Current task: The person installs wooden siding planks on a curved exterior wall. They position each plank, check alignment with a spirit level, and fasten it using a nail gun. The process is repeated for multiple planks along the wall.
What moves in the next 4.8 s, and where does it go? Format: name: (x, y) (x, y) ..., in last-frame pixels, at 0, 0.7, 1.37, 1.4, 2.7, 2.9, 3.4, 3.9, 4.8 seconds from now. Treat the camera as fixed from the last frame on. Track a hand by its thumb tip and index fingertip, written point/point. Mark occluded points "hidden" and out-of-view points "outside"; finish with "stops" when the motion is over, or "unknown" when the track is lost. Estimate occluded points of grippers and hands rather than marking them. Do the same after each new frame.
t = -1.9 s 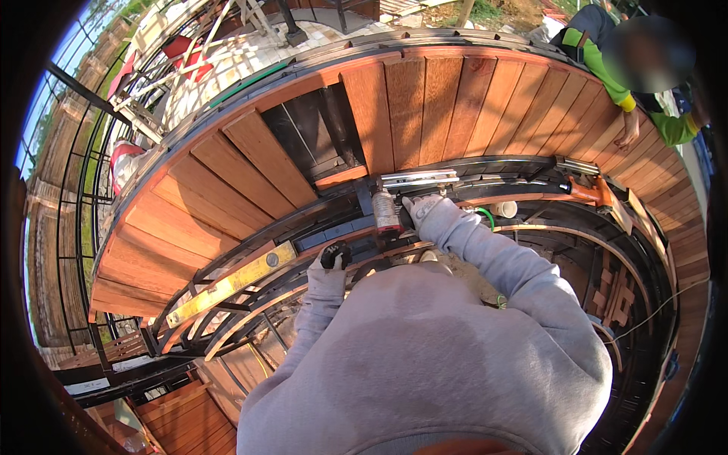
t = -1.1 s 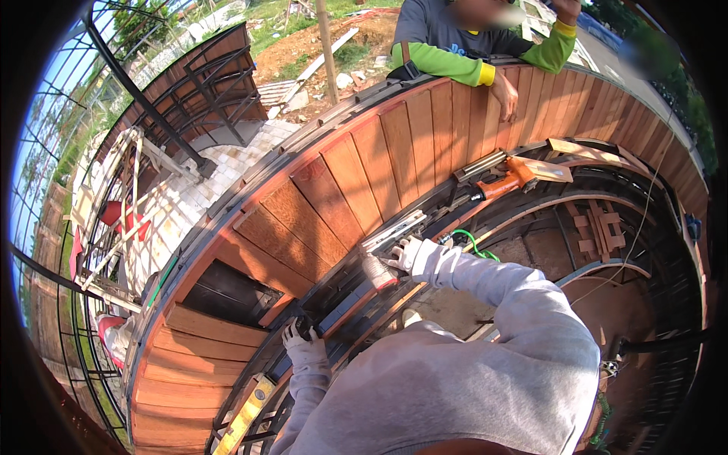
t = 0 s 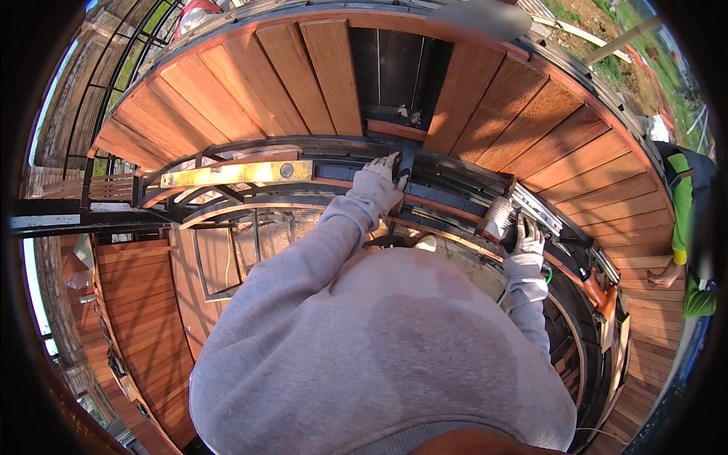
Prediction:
short wooden siding plank: (334, 77) (334, 77) (376, 84) (386, 89) (484, 136) (467, 129) (475, 135) (460, 133) (434, 141)
left hand: (404, 178)/(396, 153) (388, 212)/(398, 177) (391, 211)/(402, 178) (391, 212)/(402, 178) (381, 183)/(386, 169) (383, 182)/(389, 167) (392, 192)/(386, 174) (392, 195)/(387, 173) (392, 182)/(384, 162)
right hand: (499, 248)/(521, 213) (503, 223)/(523, 196) (401, 109)/(400, 97) (411, 117)/(410, 105) (477, 166)/(481, 151) (465, 157)/(468, 142) (480, 161)/(478, 151) (477, 159)/(475, 148) (445, 162)/(446, 142)

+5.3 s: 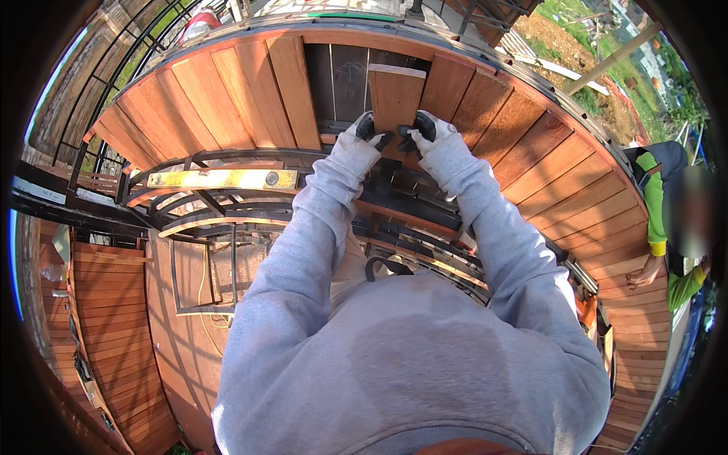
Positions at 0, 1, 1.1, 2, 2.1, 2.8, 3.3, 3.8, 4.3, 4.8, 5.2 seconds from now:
short wooden siding plank: (395, 105) (398, 103) (396, 103) (400, 103) (401, 101) (399, 105) (377, 102) (370, 106) (398, 144) (358, 158) (343, 175)
left hand: (389, 138)/(384, 110) (386, 131)/(374, 117) (383, 138)/(373, 128) (383, 142)/(377, 129) (381, 142)/(376, 131) (381, 149)/(377, 138) (374, 149)/(372, 133) (355, 157)/(351, 140) (413, 214)/(415, 196) (253, 181)/(236, 188) (253, 162)/(236, 186)
right hand: (412, 135)/(412, 119) (478, 60)/(493, 42) (477, 61)/(489, 41) (476, 62)/(491, 46) (475, 61)/(490, 45) (475, 62)/(488, 46) (466, 63)/(484, 50) (471, 64)/(485, 51) (404, 208)/(426, 142) (377, 197)/(389, 144) (360, 204)/(361, 168)

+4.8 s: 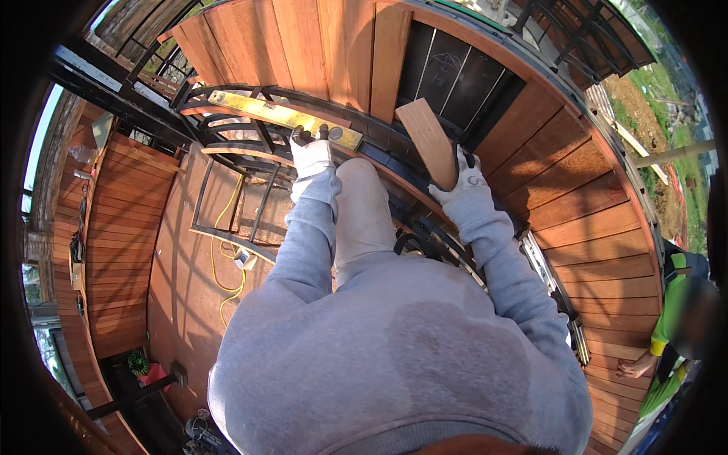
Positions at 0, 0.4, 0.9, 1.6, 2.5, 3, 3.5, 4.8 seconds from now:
short wooden siding plank: (431, 144) (409, 156) (409, 160) (451, 186) stops
yellow spirit level: (284, 118) (285, 115) (277, 120) (318, 18) (606, 159) (610, 159) (612, 160) (615, 164)
left hand: (321, 128)/(302, 128) (326, 110)/(300, 127) (314, 120)/(296, 121) (412, 126)/(387, 90) (530, 92)/(553, 68) (546, 89)/(560, 74) (528, 68)/(539, 53) (512, 47)/(516, 39)
right hand: (433, 188)/(462, 145) (413, 189)/(427, 156) (416, 191)/(426, 163) (413, 193)/(423, 139) (646, 273)/(665, 261) (651, 275)/(668, 271) (652, 280)/(669, 266) (658, 278)/(673, 260)

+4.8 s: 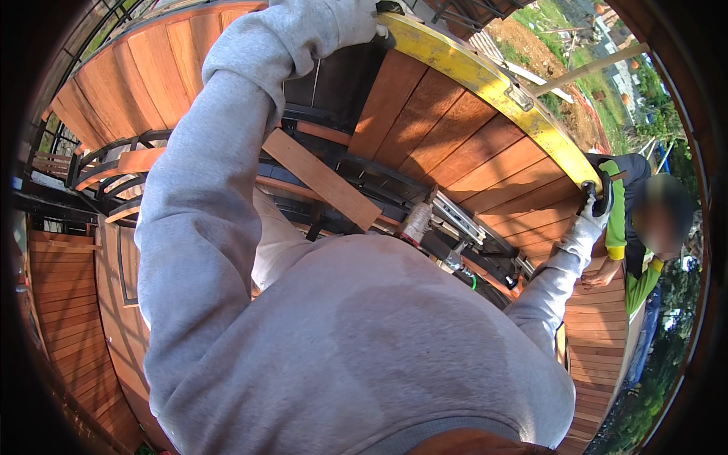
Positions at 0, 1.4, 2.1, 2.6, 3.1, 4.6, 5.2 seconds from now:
yellow spirit level: (512, 100) (506, 86) (499, 83) (500, 84) (499, 83) (493, 86) (501, 91)
left hand: (372, 14)/(374, 5) (340, 10)/outside (324, 13)/outside (324, 12)/outside (327, 13)/outside (315, 13)/outside (322, 17)/outside

